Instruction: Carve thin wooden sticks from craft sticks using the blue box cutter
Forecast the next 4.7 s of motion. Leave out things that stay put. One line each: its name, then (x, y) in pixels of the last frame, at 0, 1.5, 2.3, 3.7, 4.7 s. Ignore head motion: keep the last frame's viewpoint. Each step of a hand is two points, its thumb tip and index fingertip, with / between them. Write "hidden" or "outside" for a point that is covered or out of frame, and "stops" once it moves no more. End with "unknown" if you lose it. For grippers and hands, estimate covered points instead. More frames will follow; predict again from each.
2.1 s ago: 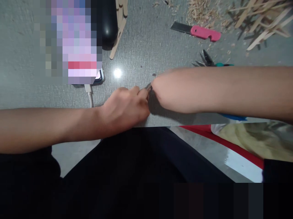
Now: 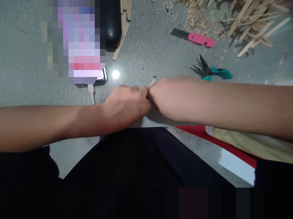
wooden craft stick: (151, 85) (149, 74) (152, 73) (153, 73) (157, 84)
left hand: (133, 101)/(133, 108) (140, 85)/(138, 92) (145, 83)/(140, 92) (147, 84)/(139, 94) (148, 90)/(138, 97)
right hand: (150, 105)/(156, 103) (150, 94)/(158, 98) (154, 91)/(168, 98) (154, 91)/(165, 98) (157, 98)/(171, 96)

